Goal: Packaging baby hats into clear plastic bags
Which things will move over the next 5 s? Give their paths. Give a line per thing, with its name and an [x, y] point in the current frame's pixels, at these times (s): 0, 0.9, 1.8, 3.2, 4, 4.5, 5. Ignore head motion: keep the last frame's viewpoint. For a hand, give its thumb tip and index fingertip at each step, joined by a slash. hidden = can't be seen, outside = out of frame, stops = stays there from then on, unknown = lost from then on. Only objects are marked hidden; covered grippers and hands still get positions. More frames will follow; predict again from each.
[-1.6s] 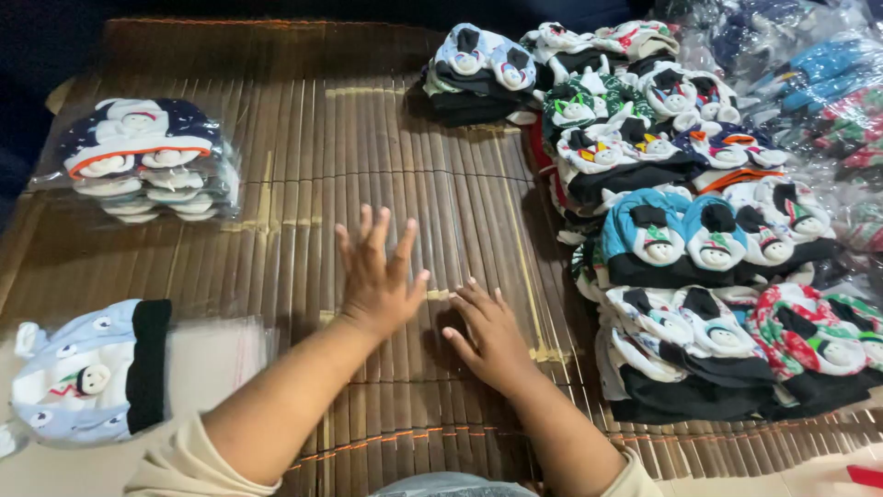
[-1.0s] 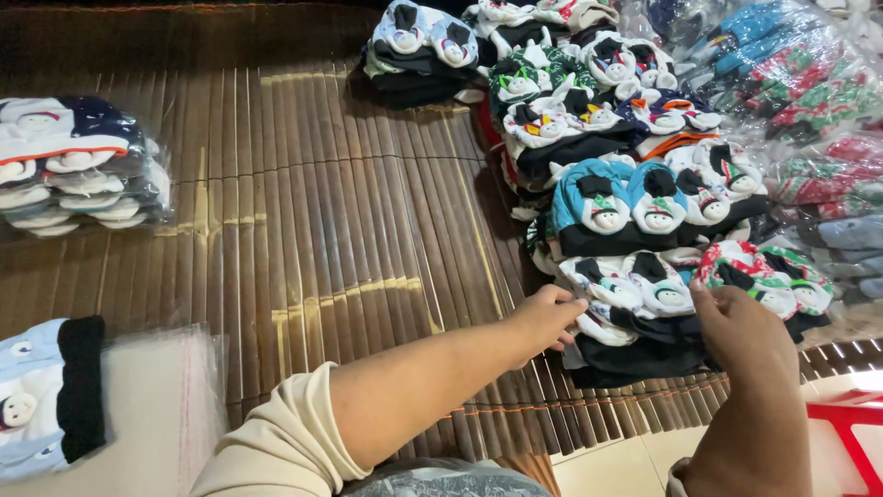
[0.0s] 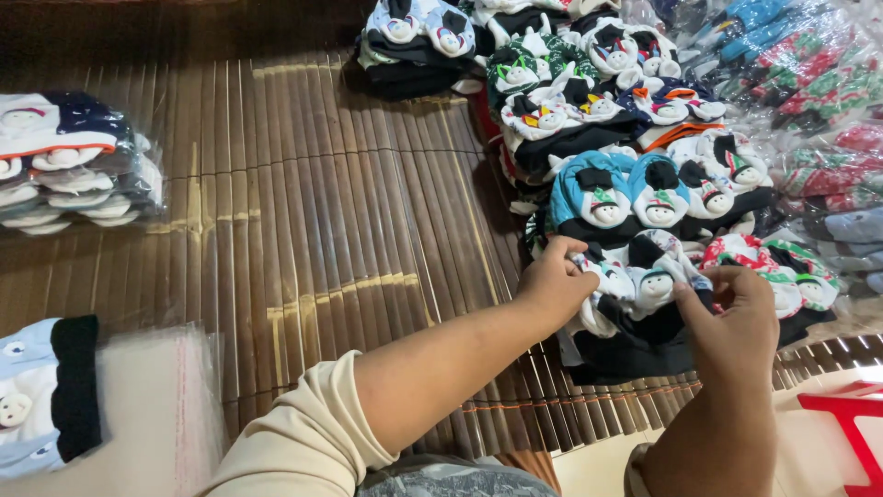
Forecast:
white bear-eared baby hat with black brim: [639, 293] [368, 293] [353, 292] [352, 303] stops
white baby bootie with teal snowman: [606, 276] [344, 277] [326, 272] [332, 278] [332, 278] [325, 278] [323, 275]
white baby bootie with teal snowman: [657, 272] [383, 277] [354, 298] [354, 298] [354, 298] [375, 283] [369, 281]
white bootie with yellow-red ears: hidden [649, 309] [649, 309] [609, 265] [643, 311] stops
left hand: [588, 281]/[582, 251] [326, 292]/[323, 272] [363, 295]/[365, 281] [367, 336]/[372, 318] [356, 335]/[361, 297] [349, 319]/[344, 270] [326, 301]/[336, 262]
right hand: [682, 289]/[707, 282] [422, 286]/[435, 279] [365, 363]/[349, 341] [653, 310]/[643, 273] [575, 324]/[570, 282] [382, 323]/[384, 267] [399, 292]/[384, 262]

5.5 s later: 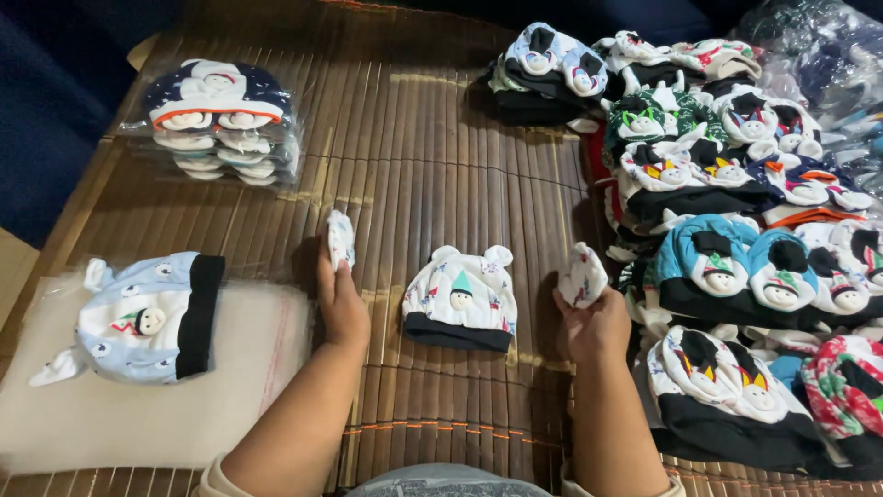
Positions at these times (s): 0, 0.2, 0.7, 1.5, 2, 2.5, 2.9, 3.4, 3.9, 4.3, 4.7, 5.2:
white bear-eared baby hat with black brim: [459, 298] [459, 298] [459, 298] [456, 294] [466, 290] [481, 267] [457, 248] [448, 281] [450, 278] [450, 278] [454, 275] [452, 259]
white baby bootie with teal snowman: [341, 240] [367, 244] [377, 253] [372, 259] stops
white baby bootie with teal snowman: [582, 276] [569, 273] [535, 278] [538, 285] [538, 285] [538, 285] [538, 285] [538, 285] [531, 286] [533, 282] [572, 296] [484, 282]
left hand: [345, 257]/[330, 231] [373, 271]/[373, 234] [396, 279]/[393, 270] [444, 344]/[444, 306] [457, 311]/[439, 304] [463, 261]/[455, 237] [449, 252]/[441, 262] [441, 324]/[427, 309] [456, 327]/[461, 298] [438, 315]/[454, 294] [444, 309]/[456, 297] [460, 268]/[469, 260]
right hand: [593, 289]/[590, 270] [566, 295]/[585, 261] [518, 308]/[533, 271] [478, 347]/[471, 302] [499, 325]/[491, 304] [525, 264]/[513, 245] [499, 275]/[484, 264] [490, 335]/[480, 324] [521, 327]/[528, 286] [537, 319]/[535, 285] [606, 307]/[598, 313] [494, 315]/[495, 280]

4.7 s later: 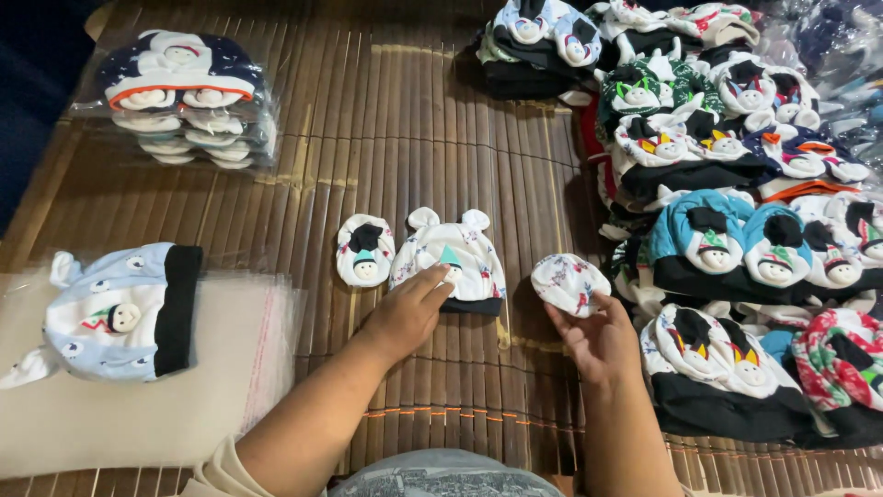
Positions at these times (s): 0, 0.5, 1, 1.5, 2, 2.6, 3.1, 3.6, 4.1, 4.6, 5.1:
white bear-eared baby hat with black brim: [448, 264] [446, 247] [455, 248] [462, 252] [461, 257] stops
white baby bootie with teal snowman: [364, 250] [364, 250] [364, 250] [364, 250] [364, 250] [364, 250] [364, 250] [367, 247] [390, 241] [535, 271] [496, 275]
white baby bootie with teal snowman: [570, 284] [482, 276] [477, 278] [477, 295] [477, 310] stops
left hand: [439, 299]/[451, 286] [454, 257]/[463, 248] [454, 256]/[463, 241] [465, 275]/[479, 263] [449, 282]/[465, 268] [441, 281]/[457, 266] [425, 294]/[450, 266] [444, 286]/[444, 264] [440, 298]/[441, 284] [441, 292]/[446, 269] [441, 296]/[429, 290]
right hand: [603, 293]/[595, 299] [490, 305]/[490, 270] [465, 301]/[450, 276] [484, 305]/[481, 289] [500, 318]/[491, 302] [503, 304]/[501, 292] [475, 298]/[480, 282] [355, 288]/[349, 245] [412, 256]/[398, 231] [559, 281]/[555, 264] [504, 295]/[512, 259]

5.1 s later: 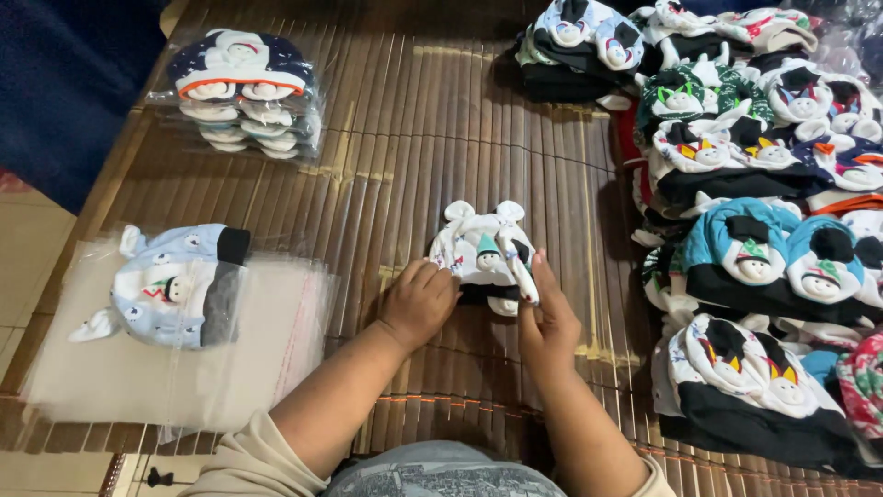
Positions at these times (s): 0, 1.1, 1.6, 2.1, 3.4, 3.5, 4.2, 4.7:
white baby bootie with teal snowman: [520, 269] [462, 275] [455, 280] [449, 286] [440, 308] stops
left hand: [465, 289]/[453, 283] [446, 254]/[446, 247] [448, 267]/[452, 252] [435, 269]/[442, 259] [426, 273]/[428, 275] [426, 276]/[429, 274] [424, 282]/[427, 280] [436, 290]/[430, 276]
right hand: [528, 290]/[538, 254] [454, 304]/[441, 276] [448, 298]/[450, 270] [442, 304]/[441, 284] [515, 300]/[513, 290] [513, 301]/[510, 288] [513, 300]/[512, 296] [511, 303]/[507, 305]

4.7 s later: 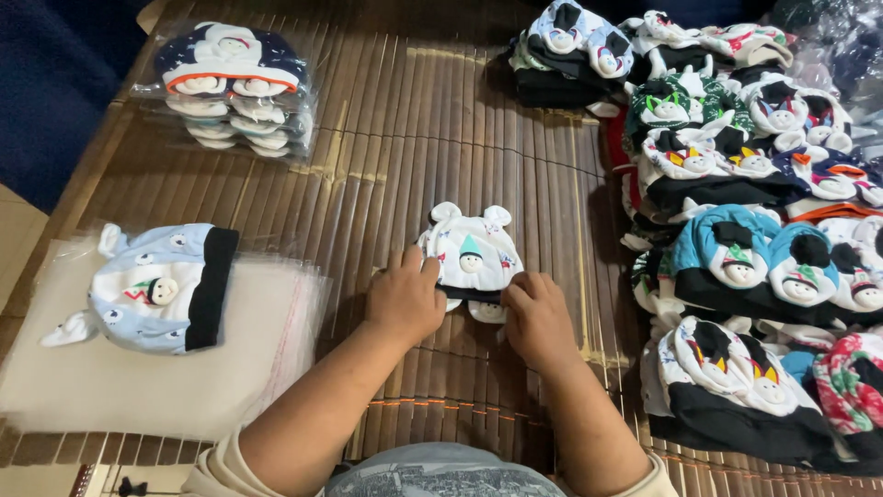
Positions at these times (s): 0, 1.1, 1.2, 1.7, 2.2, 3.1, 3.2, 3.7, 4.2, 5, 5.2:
clear plastic bag: hidden hidden hidden hidden hidden [187, 349] [187, 349] [193, 347] [328, 331] [372, 278] [367, 283]
left hand: [435, 289]/[429, 275] [469, 274]/[443, 214] [464, 276]/[437, 220] [443, 284]/[408, 238] [424, 306]/[402, 267] [272, 332]/[262, 326] [271, 332]/[263, 325] [277, 331]/[264, 305] [280, 320]/[260, 289] [390, 297]/[366, 266] [394, 308]/[369, 267]
right hand: [511, 302]/[507, 303] [476, 273]/[494, 232] [482, 280]/[501, 238] [512, 293]/[520, 266] [521, 288]/[525, 273] [351, 339]/[339, 302] [327, 351]/[310, 304] [313, 307]/[295, 310] [422, 286]/[404, 289] [525, 282]/[530, 266] [529, 277]/[556, 279]

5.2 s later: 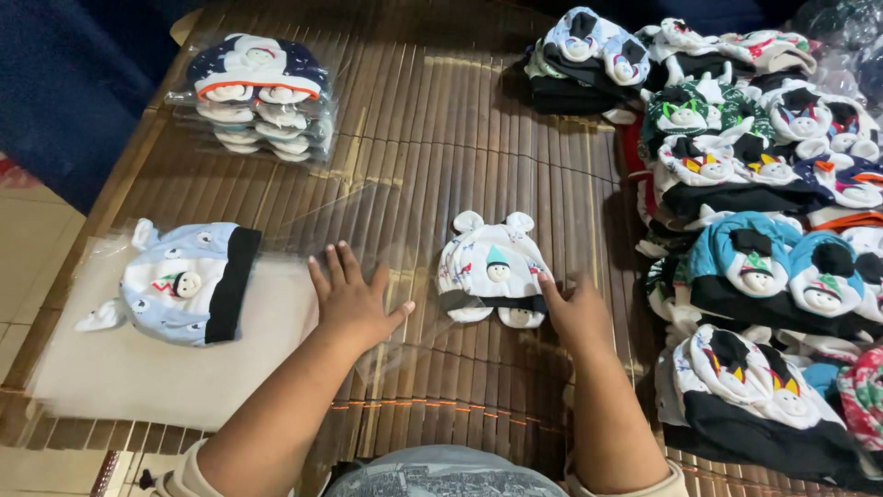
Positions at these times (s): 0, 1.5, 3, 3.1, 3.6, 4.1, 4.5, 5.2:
white bear-eared baby hat with black brim: [494, 268] [547, 283] [536, 274] [535, 273] [531, 271] [547, 269] [565, 286] [503, 308]
white baby bootie with teal snowman: [469, 313] [541, 338] hidden hidden hidden hidden hidden hidden
white baby bootie with teal snowman: [520, 318] [581, 329] hidden hidden hidden hidden hidden hidden
clear plastic bag: [379, 283] [391, 280] [391, 280] [390, 281] [408, 247] [421, 217] [431, 213] [440, 215]
left hand: [405, 307]/[381, 267] [512, 314]/[533, 304] [401, 377]/[407, 339] [391, 386]/[397, 345] [411, 324]/[412, 306] [431, 290]/[418, 278] [436, 284]/[433, 271] [441, 293]/[442, 272]
right hand: [540, 278]/[568, 281] [553, 301]/[590, 285] [513, 311]/[534, 288] [513, 312]/[529, 289] [514, 317]/[512, 293] [547, 321]/[546, 288] [572, 344]/[569, 303] [528, 363]/[513, 322]

